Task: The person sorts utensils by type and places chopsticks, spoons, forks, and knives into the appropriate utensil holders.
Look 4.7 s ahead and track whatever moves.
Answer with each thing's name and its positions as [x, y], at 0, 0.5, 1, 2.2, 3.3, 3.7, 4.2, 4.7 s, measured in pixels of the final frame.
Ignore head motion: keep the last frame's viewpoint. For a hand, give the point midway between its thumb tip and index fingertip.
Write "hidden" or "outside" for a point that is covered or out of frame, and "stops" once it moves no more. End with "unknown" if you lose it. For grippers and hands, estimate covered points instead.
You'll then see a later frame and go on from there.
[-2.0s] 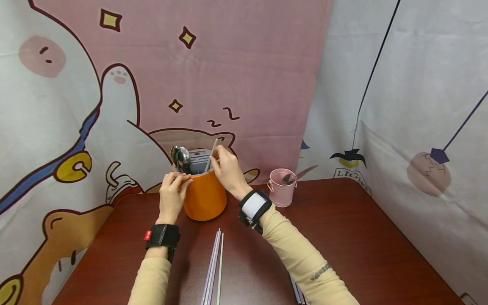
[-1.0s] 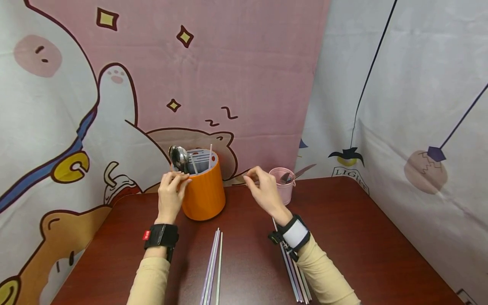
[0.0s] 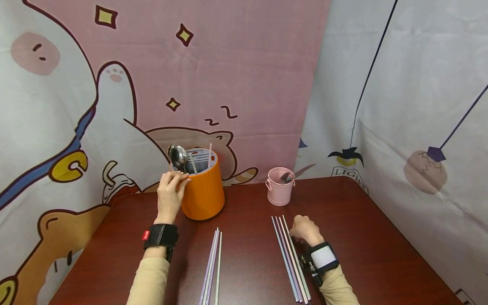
pale green chopstick: [295, 255] [300, 258] [292, 234] [256, 230] [197, 162] stops
left hand: [185, 177] [184, 177] [210, 199] [248, 211] [186, 156] [193, 158] [196, 166] [198, 174]
right hand: [294, 237] [293, 239] [285, 220] [286, 232] [291, 243] [289, 243] stops

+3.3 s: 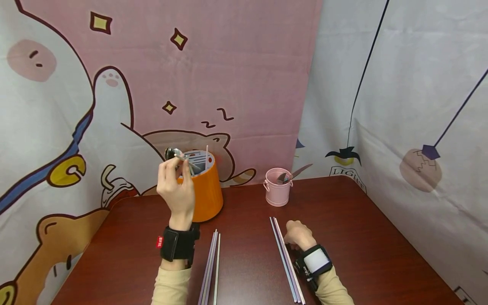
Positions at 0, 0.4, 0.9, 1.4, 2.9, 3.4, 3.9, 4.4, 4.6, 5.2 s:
pale pink chopstick: [289, 259] [289, 259] [289, 258] [290, 260] [266, 235] [262, 236] [251, 227] [237, 215] [227, 209] [193, 166]
left hand: [181, 159] [189, 160] [192, 168] [195, 176] [259, 218] [257, 220] [246, 215] [232, 207] [221, 201] [184, 161]
right hand: [289, 244] [287, 244] [284, 245] [285, 246] [265, 227] [259, 229] [278, 230] [282, 245] stops

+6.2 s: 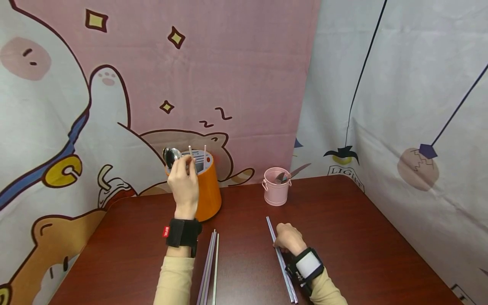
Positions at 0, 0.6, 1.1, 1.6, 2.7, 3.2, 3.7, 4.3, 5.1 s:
pale pink chopstick: [191, 161] [199, 160] [204, 160] stops
purple chopstick: [283, 258] [283, 258] [282, 246] [279, 232] [257, 233] [244, 224] [202, 183] [183, 158] [194, 158]
left hand: [190, 159] [197, 161] [201, 167] [219, 196] [253, 220] [239, 212] [196, 175] [178, 152] [192, 160]
right hand: [276, 249] [277, 246] [280, 235] [275, 222] [254, 229] [268, 238] [273, 251] stops

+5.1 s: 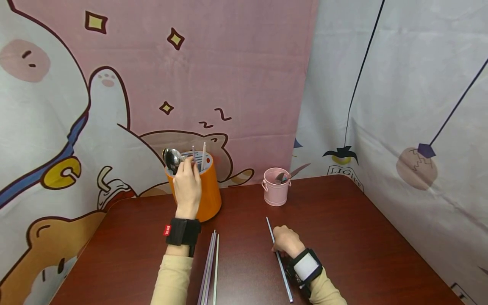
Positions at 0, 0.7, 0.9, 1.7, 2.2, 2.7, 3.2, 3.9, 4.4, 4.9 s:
light blue chopstick: [279, 258] [281, 258] [280, 258] [275, 242] [262, 231] [254, 231] [231, 213] [188, 167] [189, 163] [192, 160]
left hand: [192, 161] [197, 170] [200, 175] [226, 213] [245, 219] [248, 217] [226, 202] [180, 164] [187, 162] [191, 162]
right hand: [274, 254] [275, 254] [275, 253] [273, 238] [261, 229] [253, 231] [251, 232] [242, 241] [220, 268] [216, 274]

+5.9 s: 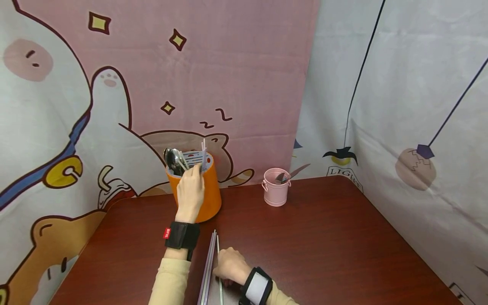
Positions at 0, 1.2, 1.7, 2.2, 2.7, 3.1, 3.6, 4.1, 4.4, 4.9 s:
pale green chopstick: [220, 272] [229, 246] [232, 173] [219, 149] [208, 155] [203, 162] [203, 161] hidden hidden hidden
left hand: [198, 169] [182, 180] stops
right hand: [217, 278] [226, 235] [230, 174] [216, 150] [205, 156] [202, 162] [207, 177] [211, 215] [211, 246] [206, 263]

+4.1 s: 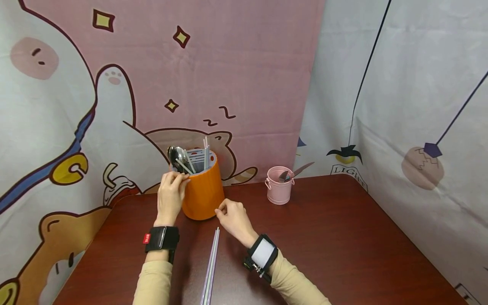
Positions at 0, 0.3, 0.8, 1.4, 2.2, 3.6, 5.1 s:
purple chopstick: [213, 268] [213, 268] [213, 268] [212, 268] [215, 269] [226, 151] [206, 159]
right hand: [215, 213] [214, 244] [210, 260] [211, 260] [213, 259] [224, 146] [205, 157]

